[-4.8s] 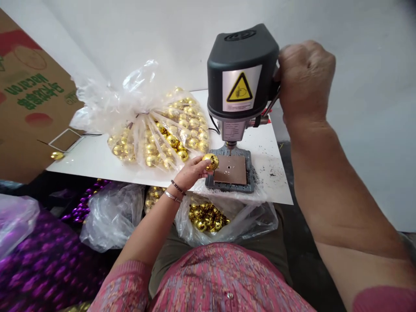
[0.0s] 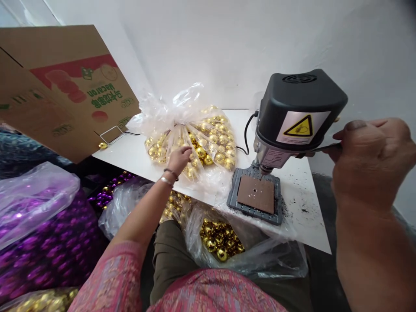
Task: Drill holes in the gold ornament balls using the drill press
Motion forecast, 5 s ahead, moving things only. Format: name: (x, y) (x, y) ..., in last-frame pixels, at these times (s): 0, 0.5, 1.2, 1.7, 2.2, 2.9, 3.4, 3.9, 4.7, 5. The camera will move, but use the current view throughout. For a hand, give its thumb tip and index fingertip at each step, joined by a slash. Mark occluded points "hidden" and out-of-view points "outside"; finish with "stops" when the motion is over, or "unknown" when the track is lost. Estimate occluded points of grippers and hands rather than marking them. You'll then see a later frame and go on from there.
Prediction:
drill press lever with red grip: hidden hidden (335, 139) (335, 141) (336, 141) (334, 161) (320, 176) (309, 173) (328, 155) (327, 155)
gold ornament ball: hidden (202, 154) (247, 183) (253, 182) (257, 186) (257, 186) (257, 186) (257, 186) hidden hidden
left hand: (190, 151)/(191, 152) (208, 158)/(203, 151) (255, 187)/(247, 176) (259, 190)/(251, 173) (257, 193)/(257, 175) (261, 193)/(255, 176) (261, 193)/(257, 177) (261, 194)/(258, 178) (211, 171)/(214, 167) (215, 162)/(210, 161)

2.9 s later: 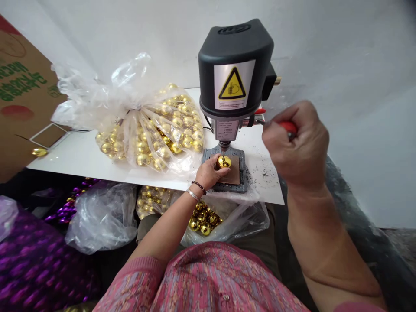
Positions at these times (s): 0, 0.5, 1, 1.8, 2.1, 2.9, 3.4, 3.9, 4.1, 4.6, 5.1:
drill press lever with red grip: (272, 125) (264, 142) (257, 141) (268, 120) (267, 120) (271, 117) (273, 115) (272, 118) (271, 131) (264, 142) (262, 141)
gold ornament ball: hidden hidden hidden hidden hidden (213, 163) (219, 161) (223, 163) stops
left hand: (228, 169)/(222, 155) (228, 169)/(223, 155) (228, 170)/(224, 156) (178, 158)/(181, 153) (182, 148)/(177, 148) (220, 165)/(213, 161) (224, 167)/(219, 154) (227, 171)/(223, 153) stops
right hand: (268, 120)/(275, 127) (260, 148)/(256, 148) (255, 156)/(251, 154) (278, 103)/(272, 116) (278, 105)/(272, 118) (277, 94)/(274, 115) (274, 93)/(275, 115) (274, 101)/(273, 118) (263, 131)/(265, 139) (259, 151)/(255, 148) (261, 145)/(257, 146)

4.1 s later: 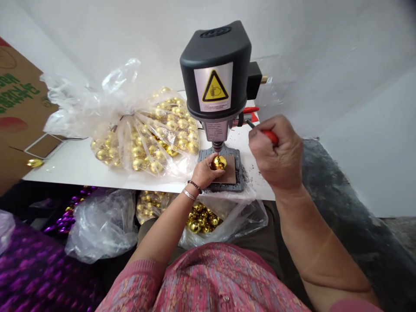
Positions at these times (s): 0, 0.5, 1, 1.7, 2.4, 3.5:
drill press lever with red grip: (259, 131) (254, 142) (252, 141) (256, 120) (255, 121) (258, 123)
gold ornament ball: hidden hidden hidden (172, 152) (200, 171) (219, 163)
left hand: (223, 172)/(219, 154) (223, 172)/(220, 155) (224, 171)/(220, 155) (171, 156)/(176, 154) (203, 176)/(202, 167) (223, 171)/(218, 157)
right hand: (251, 132)/(254, 139) (250, 151)/(246, 148) (251, 145)/(248, 146) (262, 106)/(259, 118) (264, 105)/(260, 120) (260, 108)/(259, 123)

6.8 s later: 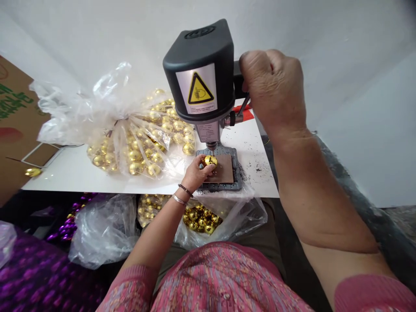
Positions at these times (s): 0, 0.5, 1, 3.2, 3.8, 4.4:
drill press lever with red grip: (247, 99) (247, 105) (247, 139) (247, 98) (246, 94) (245, 94)
gold ornament ball: hidden hidden hidden (190, 172) (202, 171) (207, 161)
left hand: (215, 165)/(210, 158) (221, 169)/(216, 156) (221, 170)/(216, 156) (189, 175)/(189, 165) (205, 172)/(203, 160) (213, 165)/(201, 157)
right hand: (248, 51)/(247, 85) (245, 68)/(259, 95) (242, 147)/(241, 143) (247, 60)/(245, 86) (249, 47)/(242, 76) (249, 44)/(243, 75)

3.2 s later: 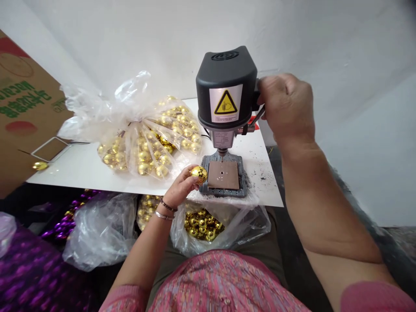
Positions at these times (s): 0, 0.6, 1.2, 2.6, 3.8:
drill press lever with red grip: (261, 111) (260, 108) (260, 107) (263, 133) (258, 136)
gold ornament ball: (198, 175) (209, 175) (214, 166) (223, 169) (222, 170)
left hand: (198, 178)/(198, 168) (213, 176)/(211, 165) (221, 170)/(209, 162) (228, 177)/(226, 162) (228, 177)/(225, 164)
right hand: (265, 80)/(261, 101) (266, 69)/(258, 92) (266, 68)/(259, 92) (260, 129)/(266, 135) (259, 135)/(260, 139)

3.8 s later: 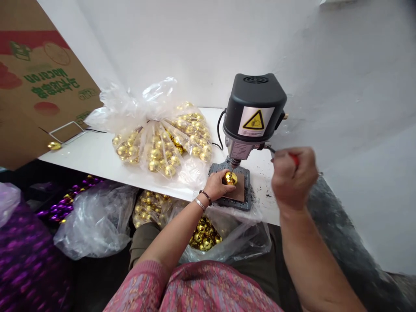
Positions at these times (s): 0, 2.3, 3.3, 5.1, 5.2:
drill press lever with red grip: (276, 153) (281, 125) (283, 138) hidden hidden
gold ornament ball: hidden (220, 175) (230, 178) hidden hidden
left hand: (235, 187)/(233, 173) (226, 176)/(219, 172) (234, 187)/(230, 171) (187, 169)/(192, 166) (185, 160)/(190, 158)
right hand: (278, 152)/(277, 156) (289, 96)/(279, 111) (290, 119)/(286, 134) unknown

